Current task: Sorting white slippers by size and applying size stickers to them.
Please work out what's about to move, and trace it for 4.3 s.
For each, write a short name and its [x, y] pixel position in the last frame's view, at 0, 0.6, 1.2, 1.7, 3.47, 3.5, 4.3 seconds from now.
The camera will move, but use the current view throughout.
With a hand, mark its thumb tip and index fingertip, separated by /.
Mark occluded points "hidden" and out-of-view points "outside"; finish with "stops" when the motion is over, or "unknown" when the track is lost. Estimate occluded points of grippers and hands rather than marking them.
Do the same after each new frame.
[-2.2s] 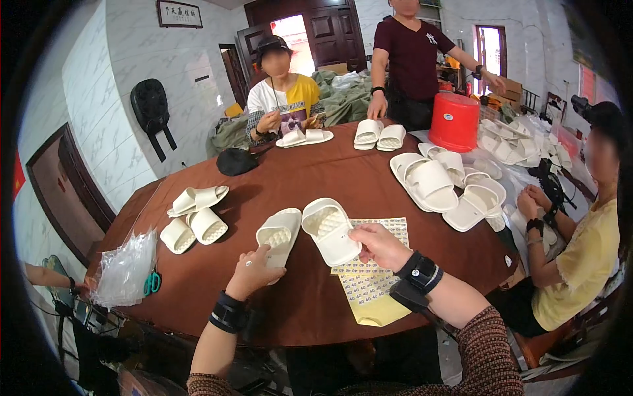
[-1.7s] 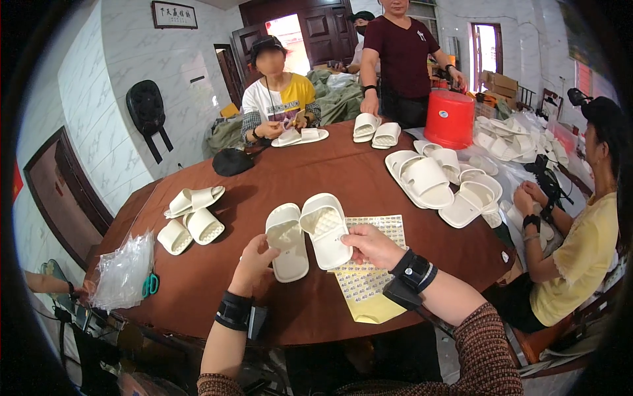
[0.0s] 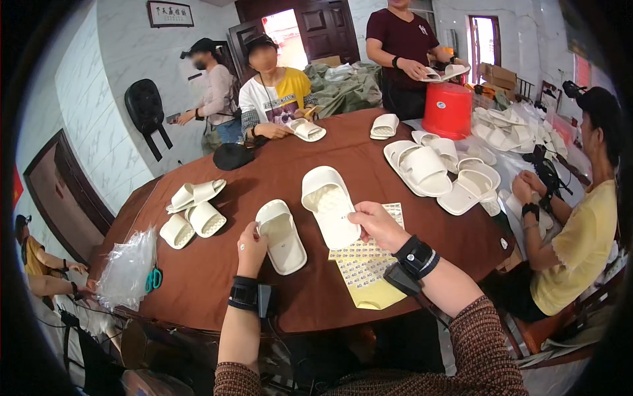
white slipper: [330, 206] [372, 169] [315, 213] stops
rectangular size sticker sheet: [371, 234] [371, 234] [371, 234] [377, 216] [363, 208] [361, 210] [353, 223]
right hand: [349, 215]/[350, 222] [379, 182]/[381, 188] [368, 208]/[373, 188] [379, 197]/[383, 193] [375, 194]/[374, 193] [374, 197]/[373, 195] [371, 203]/[373, 199]

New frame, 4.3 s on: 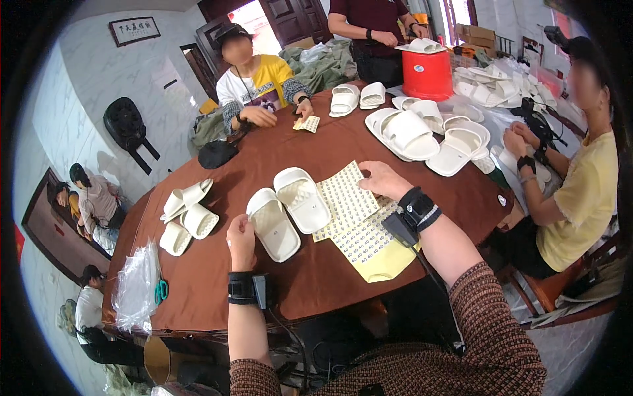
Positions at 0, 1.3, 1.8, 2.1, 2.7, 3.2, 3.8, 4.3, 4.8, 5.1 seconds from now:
left hand: [249, 220]/[248, 216] [252, 221]/[250, 216] [252, 221]/[250, 216] [251, 221]/[249, 215] [252, 221]/[249, 215] [253, 221]/[250, 215] [260, 220]/[255, 214] [249, 222]/[248, 214] [260, 228]/[253, 211] [256, 225]/[249, 212]
right hand: [360, 177]/[362, 173] [363, 168]/[361, 170] [362, 170]/[361, 173] [361, 171]/[361, 173] [361, 171]/[360, 173] [359, 170]/[359, 174] [360, 177]/[359, 180] [348, 172]/[348, 176] [364, 143]/[356, 146] [364, 139]/[354, 141]

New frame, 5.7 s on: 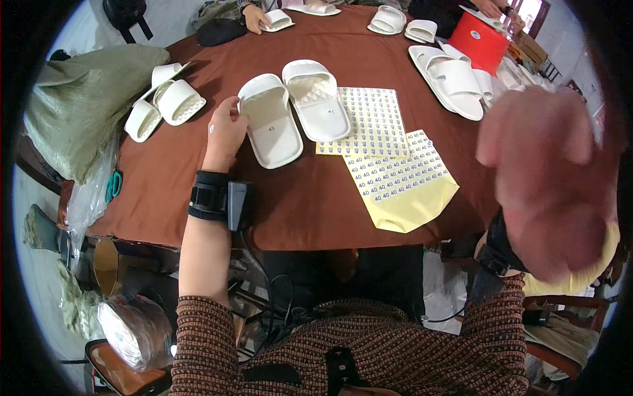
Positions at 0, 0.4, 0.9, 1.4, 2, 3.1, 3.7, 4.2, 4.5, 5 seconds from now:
white slipper: [316, 100] [316, 100] [316, 100] [316, 100] [316, 100] [316, 99] [327, 118] [331, 115] stops
left hand: [241, 116]/[237, 100] [236, 117]/[233, 103] [236, 119]/[234, 105] [238, 118]/[236, 104] [245, 120]/[238, 102] [248, 122]/[247, 100] [248, 122]/[247, 101] [249, 121]/[251, 105] [263, 117]/[266, 103] [318, 146]/[322, 140]
right hand: [498, 195]/[503, 40] [533, 203]/[558, 51] [522, 192]/[541, 39] [496, 137]/[486, 21] [339, 121]/[336, 107] [334, 140]/[333, 115] [358, 170]/[358, 163] [348, 131]/[340, 120] stops

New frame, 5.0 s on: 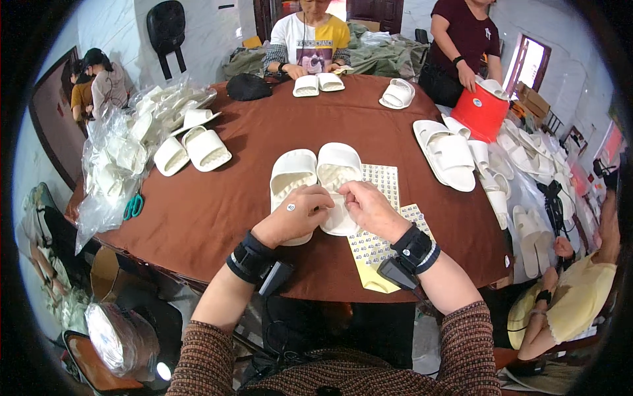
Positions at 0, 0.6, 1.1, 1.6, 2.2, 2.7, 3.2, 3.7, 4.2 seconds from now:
right hand: [351, 200]/[345, 193] [348, 198]/[343, 192] [351, 190]/[346, 186] [351, 189]/[346, 180] [348, 198]/[339, 189] [344, 196]/[338, 189] [347, 195]/[340, 185] [355, 205]/[345, 203] [359, 202]/[349, 198]

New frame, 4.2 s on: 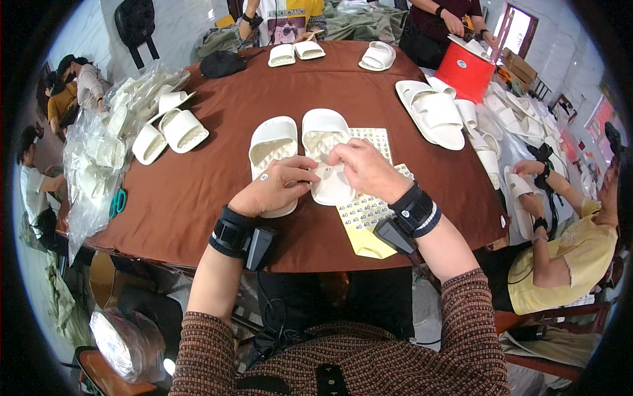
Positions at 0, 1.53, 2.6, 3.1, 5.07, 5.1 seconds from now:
white slipper: [273, 151] [273, 151] [278, 150] [276, 136] [246, 121] [246, 121]
white slipper: [327, 153] [327, 153] [348, 143] [360, 136] [329, 120] [329, 119]
left hand: [303, 189]/[316, 180] [245, 135]/[243, 128] [260, 148]/[264, 142] [256, 143]/[260, 144] [254, 139]/[255, 120] [254, 139]/[255, 120]
right hand: [344, 166]/[333, 163] [357, 141]/[356, 133] [367, 131]/[368, 110] [374, 133]/[374, 109] [366, 124]/[363, 137] [366, 124]/[363, 137]

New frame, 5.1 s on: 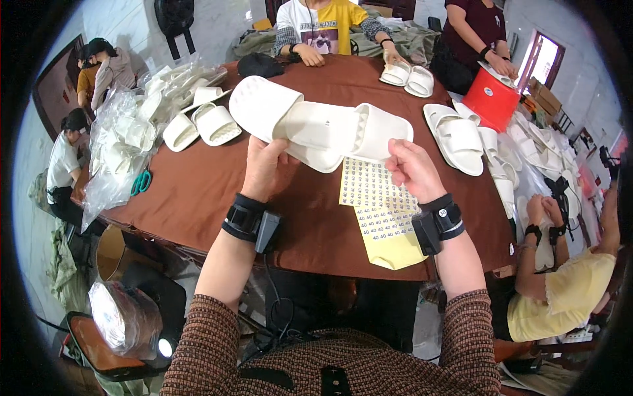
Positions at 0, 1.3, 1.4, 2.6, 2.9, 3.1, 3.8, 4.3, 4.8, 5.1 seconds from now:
white slipper: [285, 124] [324, 105] [357, 88] [452, 133] [455, 135] [451, 132] [450, 133] [444, 125] [438, 120] hidden
white slipper: [361, 133] [367, 133] [393, 122] [482, 140] [487, 151] [484, 151] [482, 149] [468, 130] [462, 128] [452, 128]
white slipper: [217, 124] [217, 124] [217, 124] [217, 124] [250, 101] [275, 95] [351, 63] hidden hidden hidden
white slipper: [181, 132] [181, 132] [181, 132] [181, 132] [210, 106] [235, 88] [316, 74] hidden hidden hidden
left hand: [286, 143]/[290, 124] [307, 152]/[306, 141] [307, 153]/[308, 144] [308, 151]/[308, 151] [275, 125]/[274, 121] [247, 130]/[244, 128] [303, 113]/[286, 95] [301, 115]/[288, 101] [271, 119]/[264, 114] [276, 124]/[270, 121]
right hand: [392, 142]/[389, 154] [385, 138]/[375, 147] [405, 129]/[396, 135] [478, 131]/[471, 132] [484, 134]/[477, 136] [481, 133]/[473, 135] [477, 133]/[473, 137] [462, 132]/[475, 121] [445, 127]/[447, 121] [392, 112]/[396, 99]

